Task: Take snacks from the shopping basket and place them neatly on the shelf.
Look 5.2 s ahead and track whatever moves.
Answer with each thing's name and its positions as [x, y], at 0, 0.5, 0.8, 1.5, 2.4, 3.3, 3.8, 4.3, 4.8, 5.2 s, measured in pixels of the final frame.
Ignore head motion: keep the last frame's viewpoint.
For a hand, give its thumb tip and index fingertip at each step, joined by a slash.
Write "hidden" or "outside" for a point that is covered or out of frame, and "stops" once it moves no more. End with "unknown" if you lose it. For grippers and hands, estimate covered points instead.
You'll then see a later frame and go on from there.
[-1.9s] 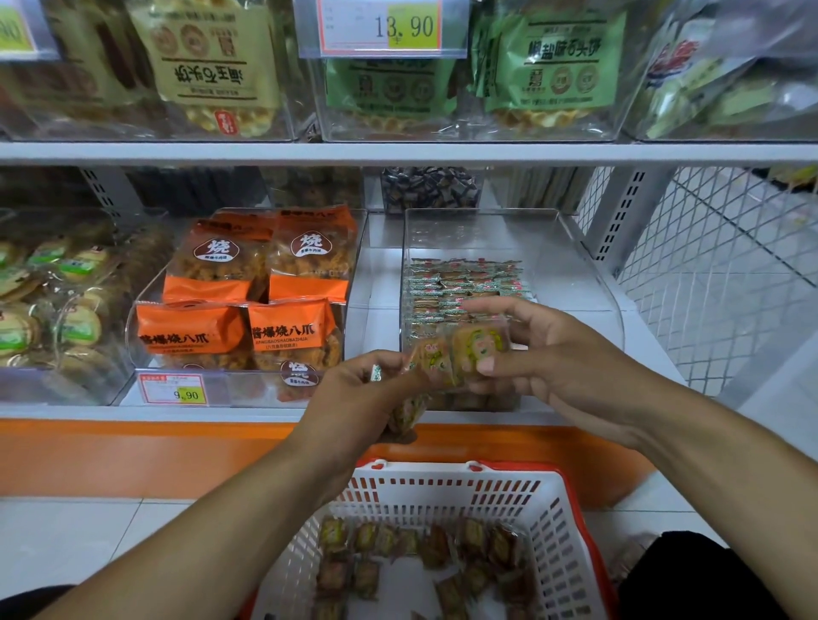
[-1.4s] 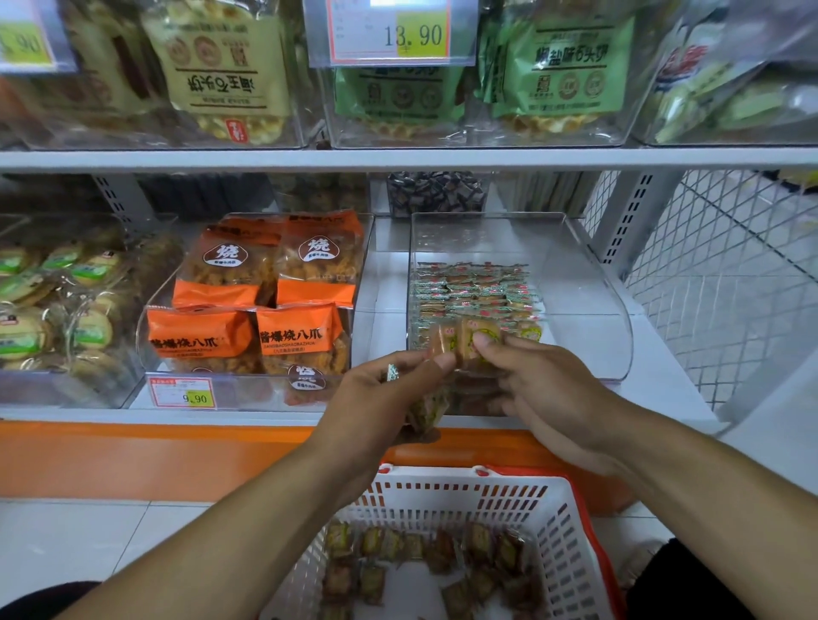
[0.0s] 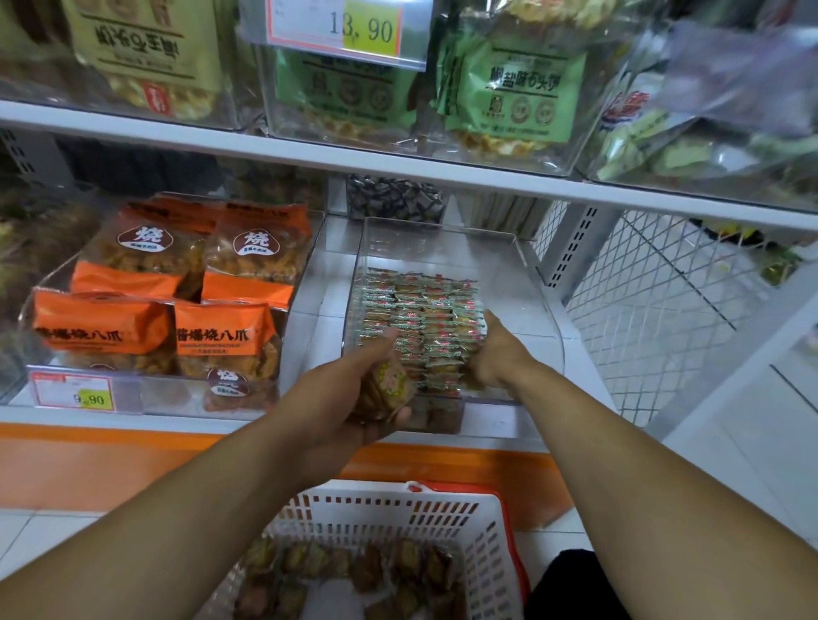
small wrapped snack packets: [385, 387] [373, 362] [404, 352] [395, 364] [375, 351] [476, 366] hidden hidden hidden hidden
left hand: [401, 333]/[410, 356] [368, 317]/[407, 338] [381, 351]/[405, 323] [378, 330]/[399, 327] [349, 325]/[370, 314] [430, 447]/[427, 363] [424, 454]/[427, 366] [399, 435]/[404, 403] outside outside
right hand: [472, 361]/[480, 313] [378, 333]/[375, 310] [415, 346]/[424, 292] [403, 368]/[395, 330] [395, 338]/[364, 354] [488, 387]/[485, 347] [488, 391]/[493, 372] [486, 322]/[469, 314] outside outside

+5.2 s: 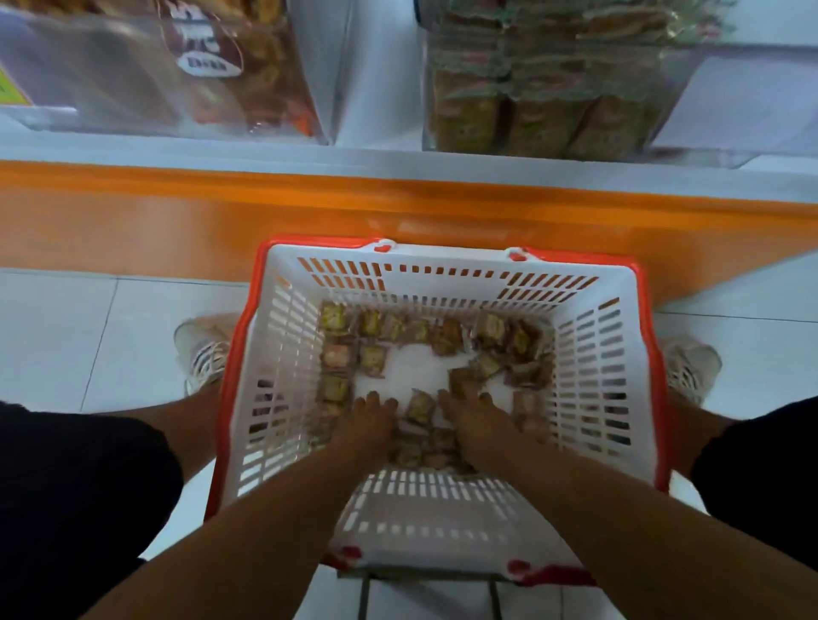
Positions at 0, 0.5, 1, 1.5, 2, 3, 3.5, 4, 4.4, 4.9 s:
small wrapped snack packets: hidden hidden hidden [462, 307] outside hidden hidden hidden outside [723, 23]
small wrapped snack packets: hidden hidden hidden [424, 338] outside outside outside hidden outside outside
left hand: [391, 440]/[389, 403] [387, 451]/[405, 423] [411, 455]/[399, 445] [441, 300]/[459, 305] outside unknown
right hand: [466, 431]/[444, 390] [478, 444]/[462, 418] [477, 455]/[475, 431] [453, 377]/[451, 349] outside unknown

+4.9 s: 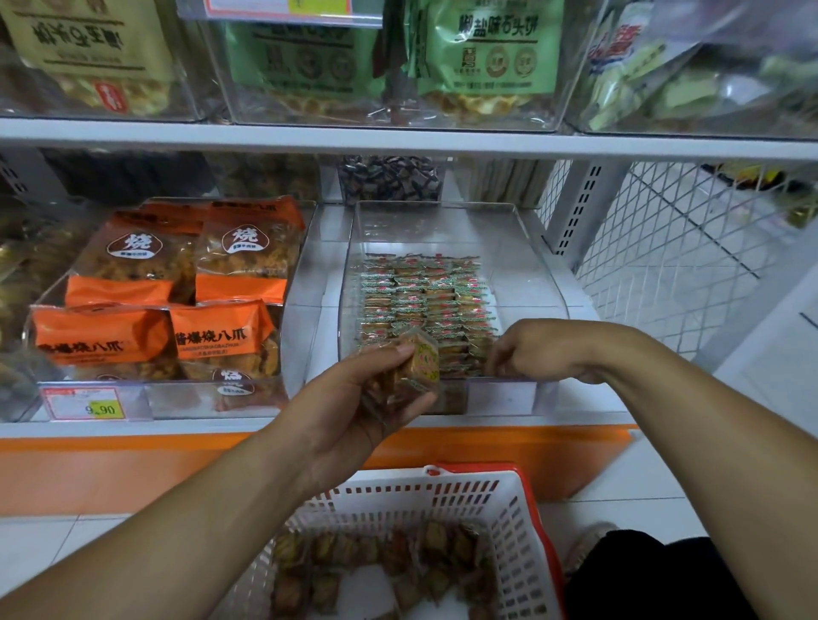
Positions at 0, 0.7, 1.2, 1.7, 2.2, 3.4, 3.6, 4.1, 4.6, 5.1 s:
small wrapped snack packets: [405, 371] [407, 363] [405, 371] [388, 339] [387, 327] [338, 344] [347, 349] [358, 348] [376, 417] [361, 351]
left hand: [418, 358]/[423, 355] [410, 339]/[428, 334] [394, 327]/[432, 340] [380, 333]/[380, 298] [348, 319]/[364, 302] [321, 330]/[323, 299] [320, 322]/[331, 304] [330, 335]/[358, 307] [372, 373]/[396, 383] [297, 297]/[352, 293]
right hand: [507, 366]/[490, 380] [421, 330]/[416, 316] [436, 362]/[415, 329] [432, 332]/[407, 330] [426, 305]/[400, 308] [380, 363]/[372, 330] [382, 356]/[369, 339] [401, 357]/[378, 333] [392, 441]/[362, 388] [368, 352]/[335, 360]

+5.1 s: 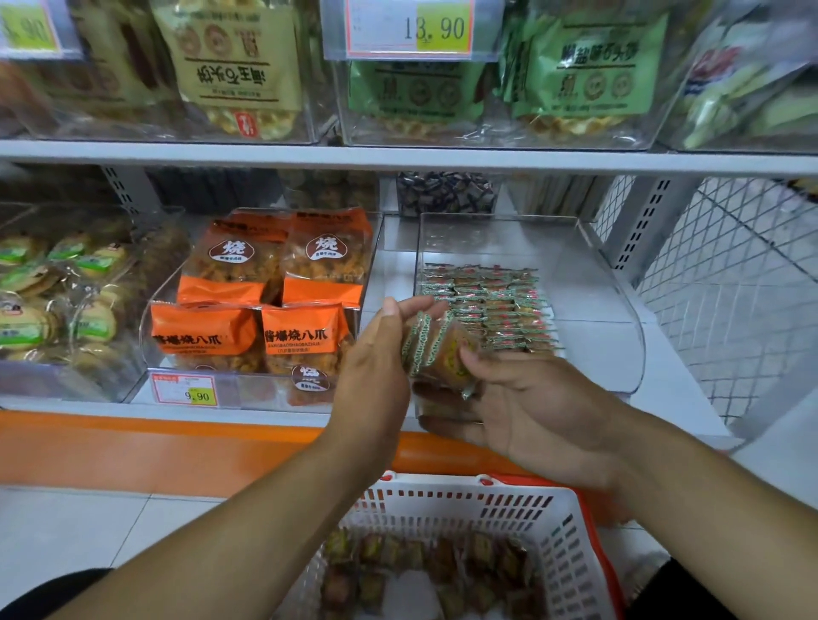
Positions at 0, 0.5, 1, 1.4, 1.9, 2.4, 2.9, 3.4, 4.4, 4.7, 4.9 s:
small wrapped snack packets: [441, 355] [535, 295] hidden hidden hidden hidden hidden hidden hidden hidden hidden
small wrapped snack packets: hidden hidden hidden hidden hidden hidden hidden hidden [478, 390] [476, 360] [489, 336]
small wrapped snack packets: hidden hidden hidden hidden hidden hidden hidden hidden [456, 461] [438, 425] [439, 402]
left hand: [384, 302]/[432, 300] [516, 359]/[505, 303] [517, 404]/[499, 332] [510, 416]/[500, 342] [448, 416]/[473, 343] outside outside outside [464, 438]/[499, 433] [438, 398]/[474, 394] [432, 367]/[469, 361]
right hand: [452, 356]/[414, 362] [527, 315]/[533, 283] [552, 296]/[554, 277] [558, 286]/[555, 275] [536, 285]/[525, 290] outside outside outside [441, 434]/[464, 360] [438, 396]/[464, 333] [454, 366]/[488, 309]

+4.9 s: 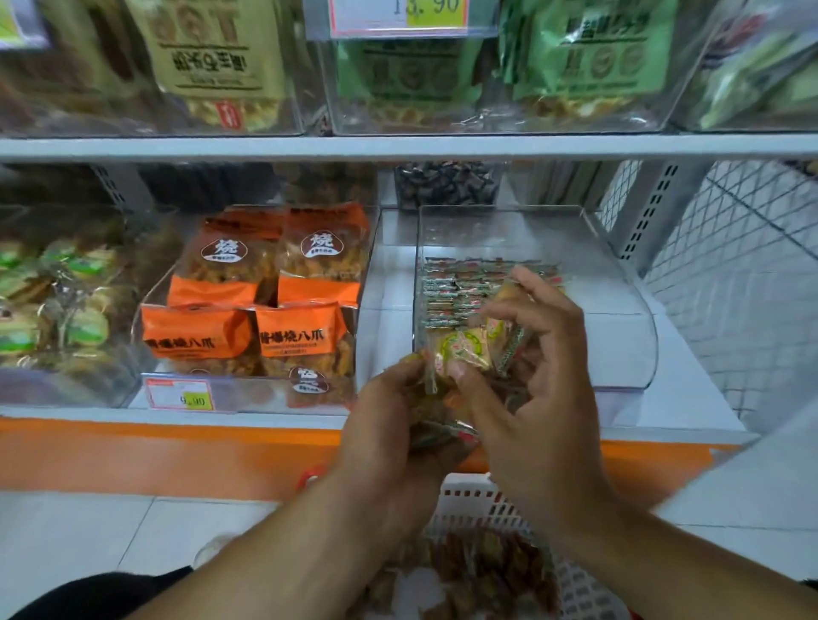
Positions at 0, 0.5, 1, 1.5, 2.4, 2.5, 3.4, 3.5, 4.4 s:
small wrapped snack packets: [492, 335] [493, 313] [508, 283] [522, 292] [512, 320] [512, 307] [495, 317] [547, 284] [547, 290]
small wrapped snack packets: [441, 403] [434, 366] [425, 345] [439, 352] [432, 368] [433, 366] [475, 387] [488, 383] [489, 377]
left hand: [432, 367]/[471, 360] [452, 344]/[460, 345] [428, 324]/[428, 327] [446, 337]/[446, 332] [429, 331]/[459, 340] [428, 332]/[453, 338] [491, 394]/[486, 333] [502, 389]/[492, 328] [503, 379]/[492, 339]
right hand: [455, 366]/[490, 306] [471, 338]/[490, 266] [523, 285]/[519, 255] [527, 326]/[502, 290] [511, 346]/[494, 306] [517, 313]/[493, 300] [502, 323]/[484, 307] [531, 300]/[532, 266] [562, 321]/[568, 295]

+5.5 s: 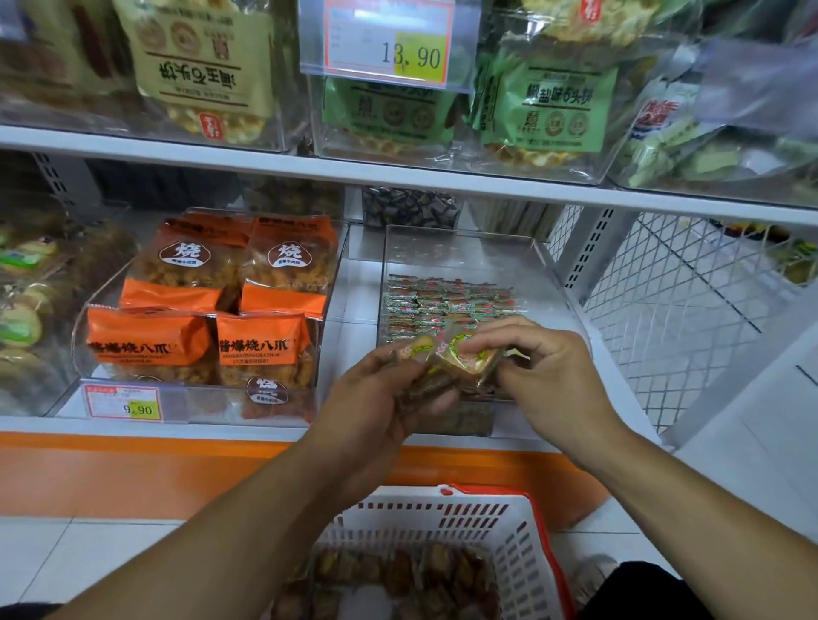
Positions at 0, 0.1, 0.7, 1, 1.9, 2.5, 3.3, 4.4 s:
small wrapped snack packets: [447, 362] [446, 361] [438, 374] [427, 366] [509, 324] [515, 339] [516, 340] hidden
left hand: [423, 362]/[433, 348] [423, 359]/[433, 352] [412, 349]/[440, 340] [378, 342]/[411, 327] [490, 383]/[460, 329] [478, 442]/[458, 371] [470, 449]/[460, 382] [470, 448]/[463, 380]
right hand: [495, 371]/[463, 350] [491, 364]/[458, 344] [450, 379]/[433, 357] [457, 383]/[457, 347] [511, 341]/[514, 299] [517, 350]/[513, 350] [529, 340]/[519, 341] [525, 362]/[526, 336]

